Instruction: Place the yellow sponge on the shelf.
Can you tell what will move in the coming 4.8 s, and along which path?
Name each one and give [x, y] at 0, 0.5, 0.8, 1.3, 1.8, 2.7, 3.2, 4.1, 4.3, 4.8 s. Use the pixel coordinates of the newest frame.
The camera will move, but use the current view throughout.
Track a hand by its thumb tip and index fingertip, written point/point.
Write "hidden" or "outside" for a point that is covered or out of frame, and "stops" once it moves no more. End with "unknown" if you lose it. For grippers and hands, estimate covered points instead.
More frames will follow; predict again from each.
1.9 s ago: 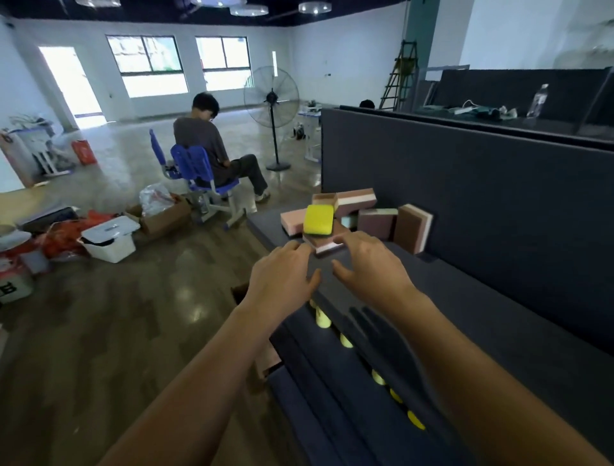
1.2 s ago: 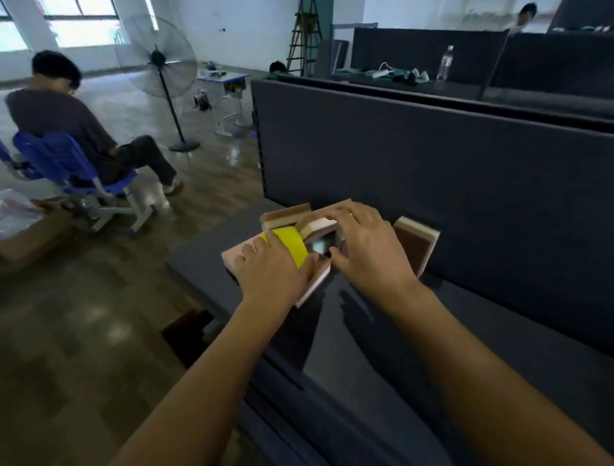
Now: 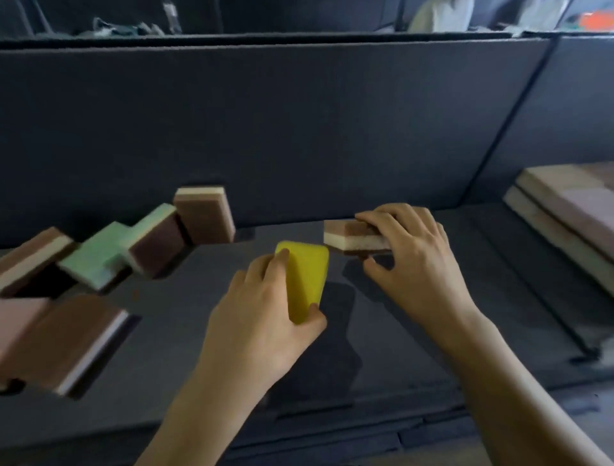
yellow sponge: [301, 279] [449, 285] [455, 287] [427, 283] stops
brown layered sponge: [358, 236] [534, 260] [558, 269] [585, 265] outside outside outside outside outside outside
left hand: [328, 298]/[298, 236] [501, 302]/[467, 253] [518, 302]/[480, 255] outside/[573, 241] outside outside outside outside outside outside
right hand: [370, 258]/[364, 217] [539, 288]/[544, 242] [563, 293]/[562, 251] [566, 294]/[568, 253] outside outside outside outside outside outside

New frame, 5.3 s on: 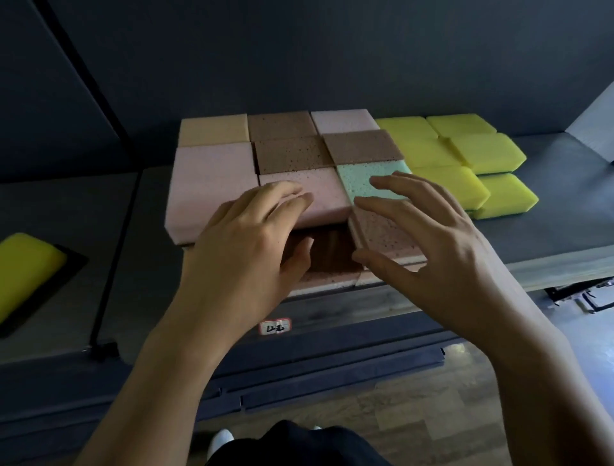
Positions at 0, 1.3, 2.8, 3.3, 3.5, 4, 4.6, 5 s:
yellow sponge: [24, 274] [66, 277] [518, 296] [521, 235] [520, 220] [492, 196] [474, 195] [481, 192]
left hand: [306, 238]/[303, 197] outside [597, 359]/[551, 255] [590, 258]/[550, 188] [518, 240]/[517, 174] [493, 216]/[477, 182] [475, 214]/[470, 180] [471, 220]/[461, 171]
right hand: [360, 247]/[363, 198] [1, 313]/outside [570, 355]/[565, 282] [552, 262]/[547, 212] [559, 241]/[550, 195] [527, 210]/[523, 171] [502, 208]/[497, 172] [505, 202]/[481, 153]

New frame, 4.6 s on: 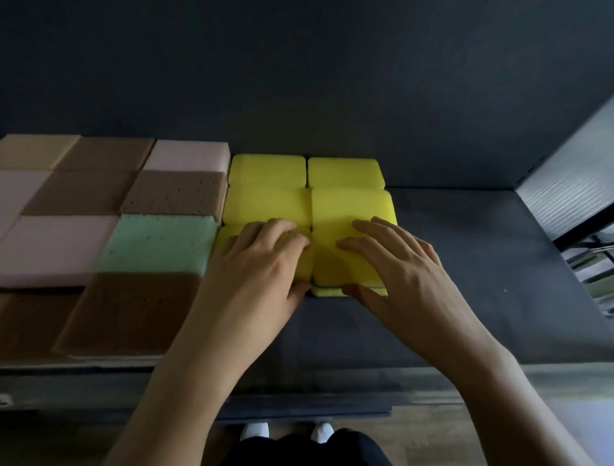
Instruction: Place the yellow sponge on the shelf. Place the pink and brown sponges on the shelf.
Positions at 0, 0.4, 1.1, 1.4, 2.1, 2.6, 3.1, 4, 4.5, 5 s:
left hand: [299, 293]/[298, 249] [298, 298]/[297, 235] [302, 294]/[301, 229] [295, 299]/[296, 238] [261, 316]/[249, 270] outside unknown
right hand: [344, 289]/[343, 242] [320, 288]/[328, 215] [325, 283]/[325, 214] [329, 287]/[326, 226] [296, 297]/[284, 251] outside outside outside outside outside

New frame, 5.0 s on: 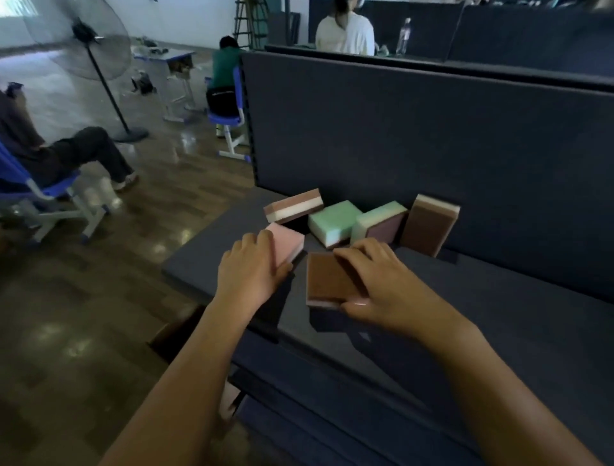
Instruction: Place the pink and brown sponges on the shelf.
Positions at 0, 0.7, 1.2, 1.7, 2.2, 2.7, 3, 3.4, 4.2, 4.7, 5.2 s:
brown layered sponge: [336, 280] [585, 374] outside hidden outside outside outside hidden hidden hidden outside
pink sponge: [283, 245] [467, 326] outside outside outside outside outside stops
left hand: [292, 260]/[268, 244] [492, 368]/[478, 315] outside unknown
right hand: [338, 302]/[332, 247] [583, 412]/[607, 338] outside unknown

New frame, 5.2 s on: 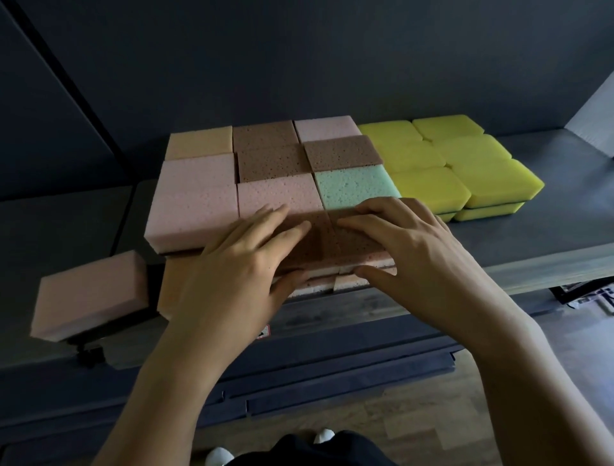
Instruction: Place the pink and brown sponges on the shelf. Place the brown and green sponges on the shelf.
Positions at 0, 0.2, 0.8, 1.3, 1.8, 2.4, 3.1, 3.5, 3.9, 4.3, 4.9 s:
brown layered sponge: [299, 247] [300, 246] [275, 252] stops
pink sponge: [90, 296] [90, 296] [90, 296] [115, 291] [100, 287] [117, 274] [194, 268] [207, 268] [216, 262] [219, 262] [223, 260]
left hand: [302, 273]/[299, 223] [298, 279]/[306, 228] [204, 292]/[187, 228] [68, 328]/[49, 259] [52, 324]/[47, 249] [31, 335]/[42, 230] [151, 321]/[160, 242] [179, 312]/[185, 245] [195, 302]/[197, 249] [210, 300]/[213, 253] [223, 305]/[214, 247]
right hand: [358, 273]/[344, 217] [355, 274]/[344, 219] [256, 266]/[253, 206] [66, 303]/[53, 242] [58, 299]/[60, 239] [69, 327]/[79, 230] [202, 313]/[208, 215] [271, 287]/[252, 228] [277, 284]/[259, 229] [273, 288]/[257, 228] [268, 298]/[258, 231]

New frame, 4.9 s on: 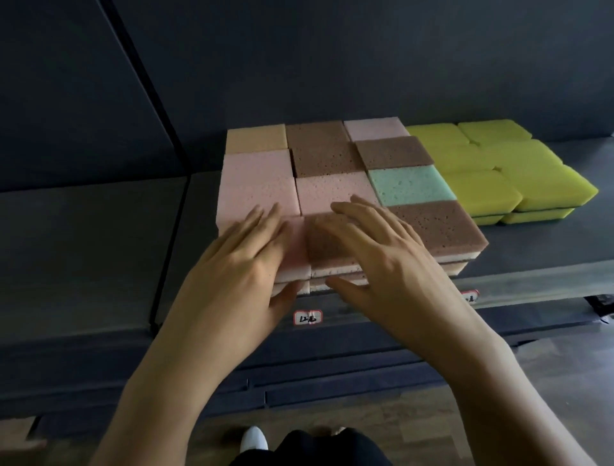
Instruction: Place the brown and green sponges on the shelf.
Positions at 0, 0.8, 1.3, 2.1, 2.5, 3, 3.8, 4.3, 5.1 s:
green and dark brown sponge: outside outside outside outside outside outside [209, 452] [488, 458] outside
left hand: [293, 287]/[282, 234] outside outside outside outside outside outside outside/[523, 465] outside
right hand: [331, 284]/[326, 221] outside outside outside outside outside outside outside outside

